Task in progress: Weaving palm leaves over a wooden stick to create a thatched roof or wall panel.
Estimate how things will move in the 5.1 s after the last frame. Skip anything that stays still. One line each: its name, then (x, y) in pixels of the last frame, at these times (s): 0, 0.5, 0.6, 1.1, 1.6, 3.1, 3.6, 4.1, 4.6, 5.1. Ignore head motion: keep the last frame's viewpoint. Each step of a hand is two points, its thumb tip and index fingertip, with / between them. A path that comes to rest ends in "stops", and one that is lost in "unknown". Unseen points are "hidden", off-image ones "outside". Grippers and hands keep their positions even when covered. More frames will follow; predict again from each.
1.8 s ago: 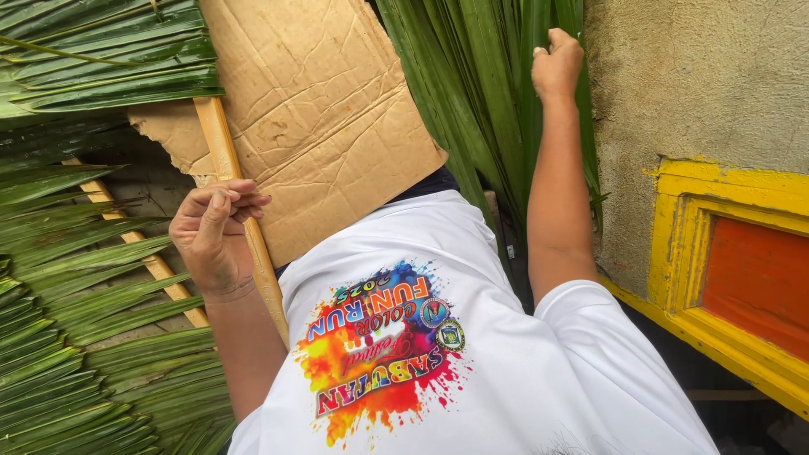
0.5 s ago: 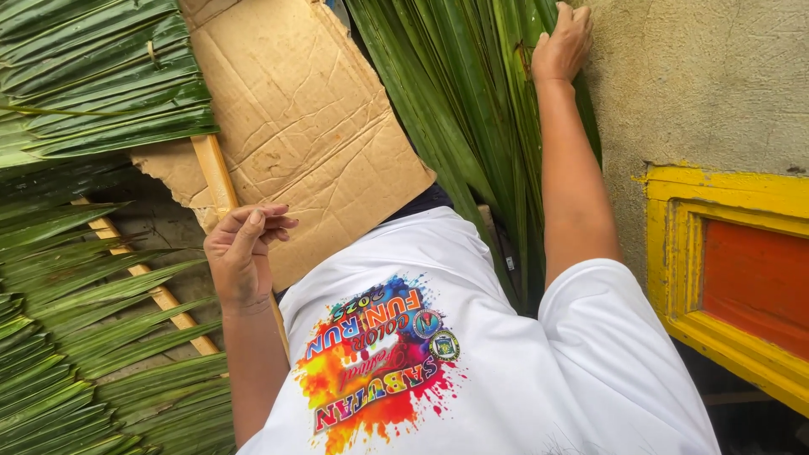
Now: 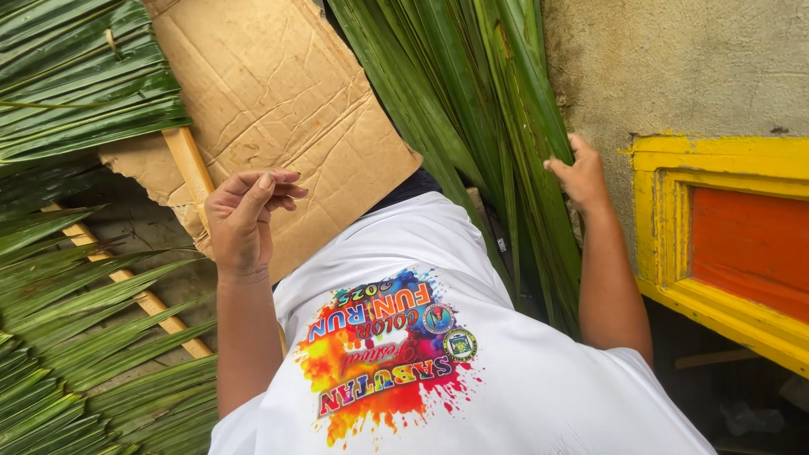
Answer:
long green palm leaves: (533, 95) (537, 128) (537, 134) (495, 99) (504, 75) (378, 1) (360, 9) (358, 23) (332, 31) (115, 279)
left hand: (268, 176)/(278, 178) (272, 173)/(283, 175) (273, 171)/(282, 175) (281, 172)/(290, 176) (380, 111)/(385, 113) (380, 25)/(381, 23) (373, 37)/(370, 20) (312, 17)/(344, 67) (357, 55)/(343, 30) (177, 264)/(146, 267)
right hand: (552, 161)/(558, 140) (537, 238)/(555, 215) (535, 258)/(556, 235) (492, 62)/(512, 62) (503, 46)/(515, 29) (404, 17)/outside (382, 18)/outside (375, 16)/outside (361, 36)/(365, 1) (250, 279)/(247, 265)

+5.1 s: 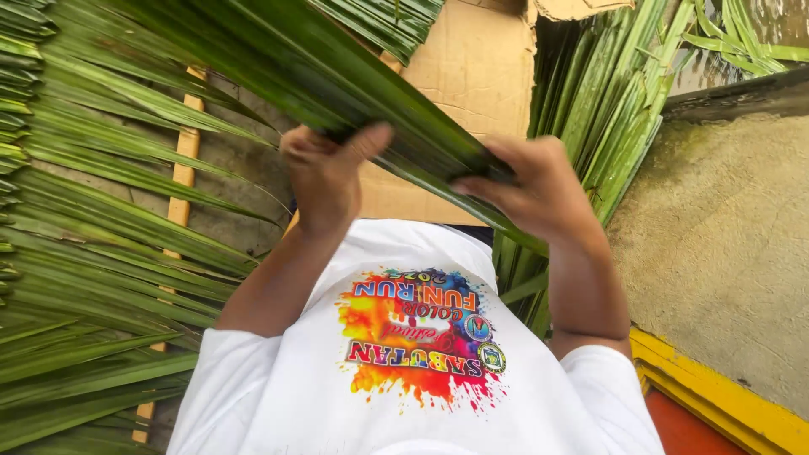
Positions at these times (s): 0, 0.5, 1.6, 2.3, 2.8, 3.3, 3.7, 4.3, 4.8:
long green palm leaves: (360, 101) (368, 84) (391, 81) (391, 74) (403, 69) (403, 72) (404, 74) (403, 74) (412, 80)
wooden stick with woven palm panel: (394, 44) (394, 44) (394, 44) (403, 40) (406, 33) (406, 31) (410, 37) (399, 37) (407, 43)
left hand: (388, 131)/(369, 113) (354, 65)/(315, 87) (378, 117)/(329, 93) (352, 36)/(369, 37) (397, 31)/(382, 60) (393, 32)/(374, 63) (398, 29)/(375, 61) (403, 28)/(377, 65) (383, 49)/(362, 75)
right hand: (453, 184)/(465, 173) (396, 105)/(392, 99) (417, 97)/(403, 78) (423, 95)/(415, 78) (436, 93)/(429, 76) (435, 92)/(429, 77) (430, 96)/(423, 79) (439, 100)/(427, 83) (441, 98)/(442, 73)

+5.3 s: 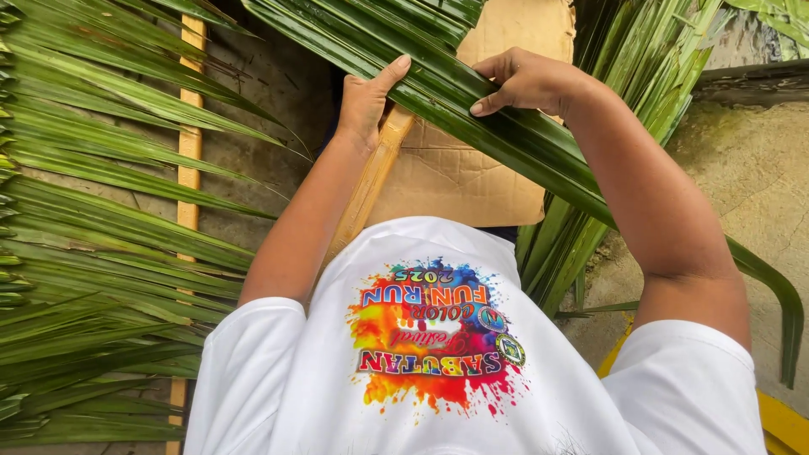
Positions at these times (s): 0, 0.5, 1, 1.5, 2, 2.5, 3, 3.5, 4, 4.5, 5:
long green palm leaves: (445, 91) (443, 94) (436, 87) (423, 83) (402, 75) (395, 74) (383, 62) (354, 61) (358, 53) (351, 45) (352, 42)
wooden stick with woven palm panel: (427, 40) (431, 43) (423, 59) (422, 61) (423, 54) (415, 53) (419, 37) (416, 30) (401, 25) (414, 18) (421, 16)
left hand: (411, 61)/(355, 94) (409, 64)/(356, 96) (407, 60)/(366, 79) (404, 55)/(394, 71) (400, 54)/(396, 66) (394, 54)/(384, 70) (366, 39)/(376, 32) (276, 53)/(284, 57) (370, 34)/(348, 43) (372, 35)/(379, 43) (378, 32)/(382, 38)
right hand: (474, 112)/(455, 97) (474, 117)/(457, 94) (467, 115)/(479, 81) (449, 100)/(469, 78) (414, 67)/(412, 70) (402, 64)/(412, 56) (409, 53)/(417, 38) (402, 55)/(415, 52) (389, 56)/(401, 32) (412, 34)/(419, 30) (417, 33)/(425, 30)

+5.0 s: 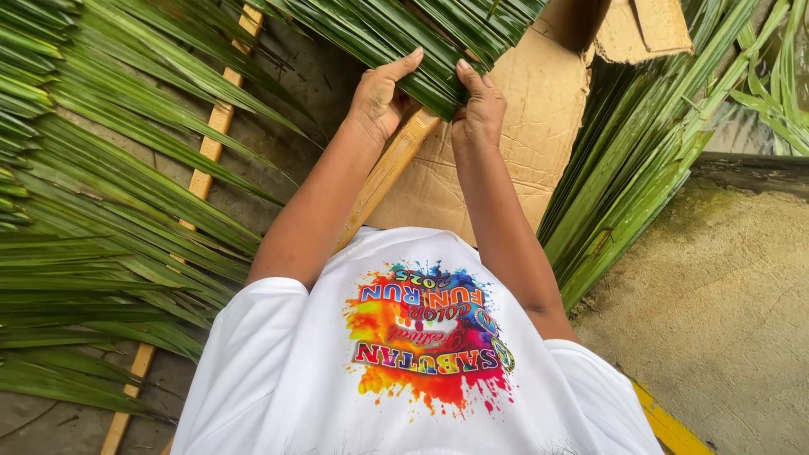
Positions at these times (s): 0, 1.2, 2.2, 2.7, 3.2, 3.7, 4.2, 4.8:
long green palm leaves: (398, 57) (411, 59) (421, 48) (413, 48) (412, 47) (417, 40) (425, 21) (421, 20)
wooden stick with woven palm panel: (463, 48) (470, 53) (479, 45) (472, 52) (476, 46) (484, 38) (492, 24) (492, 20)
left hand: (424, 52)/(426, 59) (440, 53)/(397, 69) (446, 47)/(388, 62) (446, 46)/(413, 61) (442, 43)/(400, 61) (446, 35)/(415, 47) (463, 14)/(403, 25) (449, 15)/(409, 38)
right hand: (457, 62)/(464, 61) (442, 126)/(454, 137) (453, 87)/(467, 48) (497, 43)/(479, 45) (443, 134)/(430, 133) (465, 99)/(457, 129) (485, 83)/(448, 72) (476, 84)/(464, 115)

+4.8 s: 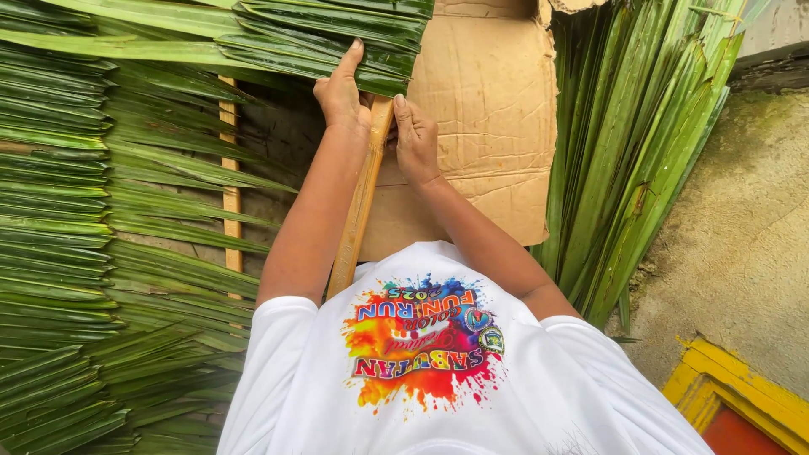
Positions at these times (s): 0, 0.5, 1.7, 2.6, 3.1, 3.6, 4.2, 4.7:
wooden stick with woven palm panel: (397, 32) (399, 33) (393, 14) (381, 20) (393, 22) (394, 26) (384, 35) (381, 37)
thin green stitching strip: hidden hidden outside outside outside outside (388, 22) (390, 18)
left hand: (359, 43)/(338, 75) (359, 43)/(338, 66) (356, 30)/(350, 59) (364, 35)/(354, 57) (365, 44)/(339, 81) (366, 41)/(344, 78) (360, 44)/(338, 83) (363, 41)/(339, 84)
right hand: (398, 99)/(401, 130) (431, 48)/(424, 50) (368, 31)/(384, 37) (353, 25)/(377, 32) unknown

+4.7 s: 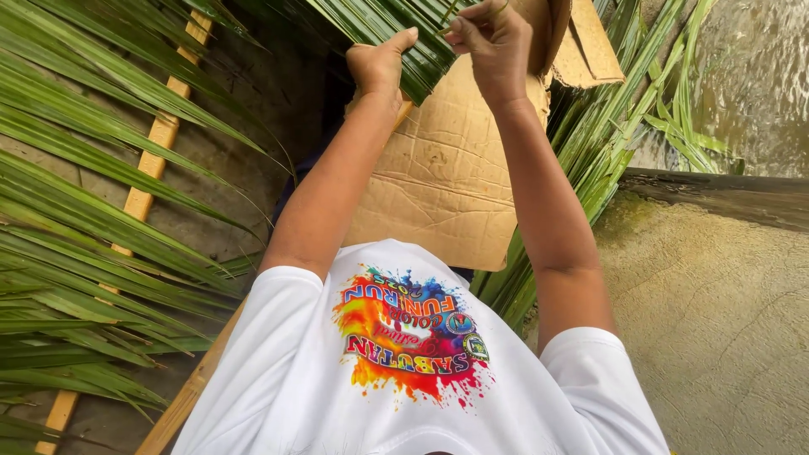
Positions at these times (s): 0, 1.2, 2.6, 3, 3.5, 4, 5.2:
long green palm leaves: (382, 35) (384, 31) (384, 31) (384, 31) (376, 6) (378, 6) (366, 18)
wooden stick with woven palm panel: (440, 35) (442, 32) (442, 29) (442, 33) (435, 14) (443, 7) (435, 22)
thin green stitching strip: (453, 23) (448, 21) (453, 7) (458, 23) outside outside (434, 8)
left hand: (420, 30)/(378, 59) (419, 29)/(376, 53) (418, 27)/(379, 54) (419, 24)/(376, 52) outside/(378, 6) outside/(373, 8) (407, 7)/(389, 23)
right hand: (455, 19)/(461, 19) (444, 23)/(458, 36) (434, 19)/(442, 31) (435, 19)/(448, 31) (462, 42)/(466, 24) (418, 47)/(423, 62) (417, 38)/(426, 53)

